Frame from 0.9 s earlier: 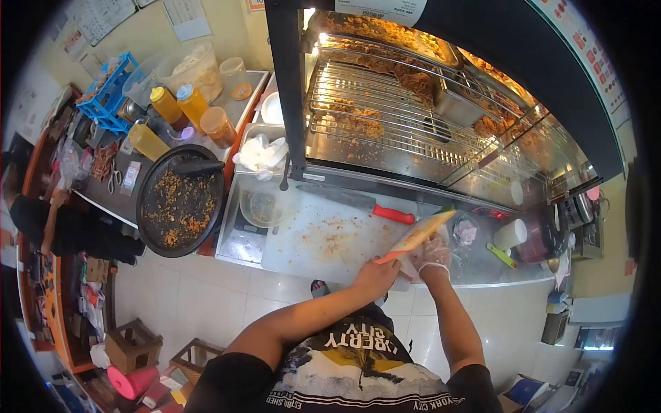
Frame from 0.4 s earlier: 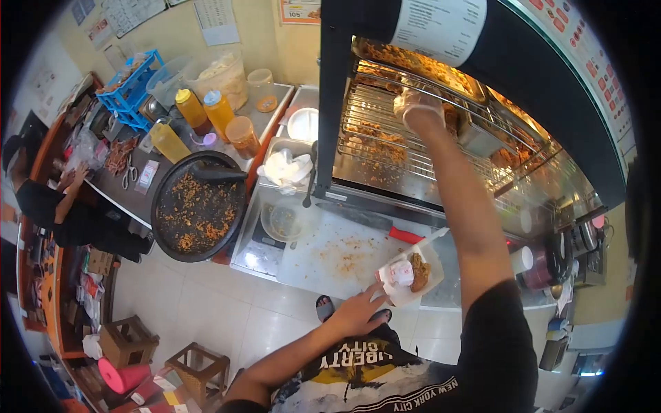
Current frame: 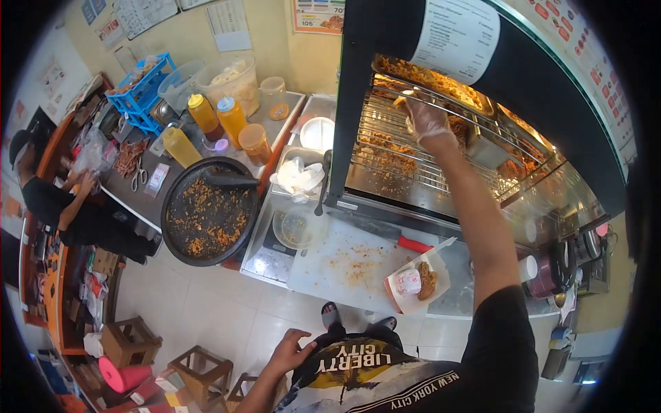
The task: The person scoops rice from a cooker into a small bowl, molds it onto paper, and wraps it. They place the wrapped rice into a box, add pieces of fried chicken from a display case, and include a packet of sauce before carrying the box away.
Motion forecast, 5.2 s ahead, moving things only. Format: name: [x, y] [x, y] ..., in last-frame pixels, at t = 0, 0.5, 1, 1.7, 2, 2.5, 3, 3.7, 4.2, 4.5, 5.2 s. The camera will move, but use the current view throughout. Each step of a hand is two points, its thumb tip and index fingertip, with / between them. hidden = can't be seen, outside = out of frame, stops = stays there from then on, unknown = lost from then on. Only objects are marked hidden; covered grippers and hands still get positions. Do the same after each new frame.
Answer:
white paper takeaway box: [418, 282] [418, 282] [421, 277] [422, 276] [436, 279] [436, 279] [436, 279] [452, 286] [437, 284] [422, 302] [201, 358]
round fried chicken piece: [405, 109] [409, 287] [402, 292] [401, 289] [401, 289] [401, 290] [400, 291] [399, 291] [400, 290] [392, 303] [212, 360]
long fried chicken piece: [427, 281] [427, 281] [432, 277] [435, 274] [435, 280] [435, 280] [435, 280] [447, 287] [444, 285] [433, 294] [209, 352]
paper-wrapped rice ball: [408, 282] [410, 279] [412, 276] [418, 274] [419, 276] [419, 276] [419, 276] [427, 277] [424, 283] [412, 294] [201, 352]
wrapped rice in clear plastic: [480, 267] [480, 267] [480, 267] [480, 267] [480, 267] [480, 267] [480, 267] [480, 267] [480, 267] [473, 273] [348, 299]
sliding glass door: [547, 196] [547, 196] [547, 196] [547, 196] [547, 196] [547, 196] [540, 209] [415, 155] stops
clear plastic glove: hidden hidden hidden hidden hidden [338, 260] [354, 260] stops
left hand: [316, 345]/[310, 336] [385, 306]/[378, 306] [391, 287]/[384, 290] [397, 295]/[388, 298] [401, 317]/[390, 310] [315, 255]/[314, 254] [353, 300]/[351, 300] [394, 283]/[386, 290] [393, 285]/[390, 291] [376, 302]/[378, 305] [191, 360]/[203, 358]
right hand: [409, 120]/[410, 99] [397, 294]/[413, 273] [400, 301]/[407, 283] [413, 296]/[419, 280] [380, 252]/[369, 247] [398, 279]/[386, 262] [491, 188]/[502, 188] [447, 247]/[442, 242] [478, 263]/[481, 262] [477, 274]/[477, 265] [351, 299]/[342, 284]

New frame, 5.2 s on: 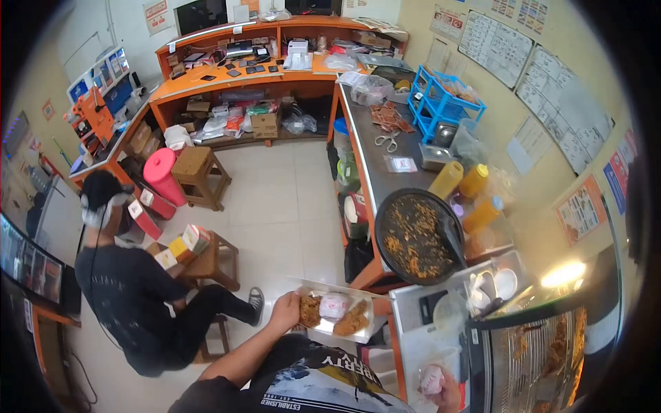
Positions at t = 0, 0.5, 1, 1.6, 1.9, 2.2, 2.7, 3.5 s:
white paper takeaway box: [335, 312] [288, 199] [319, 123] [367, 113] [365, 111] [369, 111] [376, 114] [387, 108]
round fried chicken piece: [310, 310] [270, 220] [301, 137] [360, 124] [357, 123] [361, 122] [364, 117] hidden
long fried chicken piece: [352, 319] [305, 199] [332, 121] [369, 115] [365, 112] [370, 112] [379, 113] hidden
paper-wrapped rice ball: [334, 306] [287, 201] [319, 122] [369, 116] [365, 114] [369, 113] [376, 112] hidden
wrapped rice in clear plastic: [431, 381] [383, 192] [384, 174] [388, 162] [388, 162] [388, 162] [388, 162] [385, 170]
pile of red sauce packets: [390, 117] [390, 117] [390, 117] [390, 117] [391, 120] [399, 121] [405, 119] [405, 119]
left hand: [299, 291]/[301, 299] [255, 209]/[261, 220] [295, 125]/[296, 135] [361, 115]/[360, 120] [359, 115]/[357, 119] [363, 114]/[361, 119] [366, 109]/[363, 115] [379, 173]/[395, 165]
right hand: [436, 383]/[433, 370] [389, 193]/[382, 181] [386, 175]/[380, 168] [393, 119]/[395, 109] [379, 120]/[372, 109] [389, 120]/[383, 113] [415, 128]/[417, 131] unknown

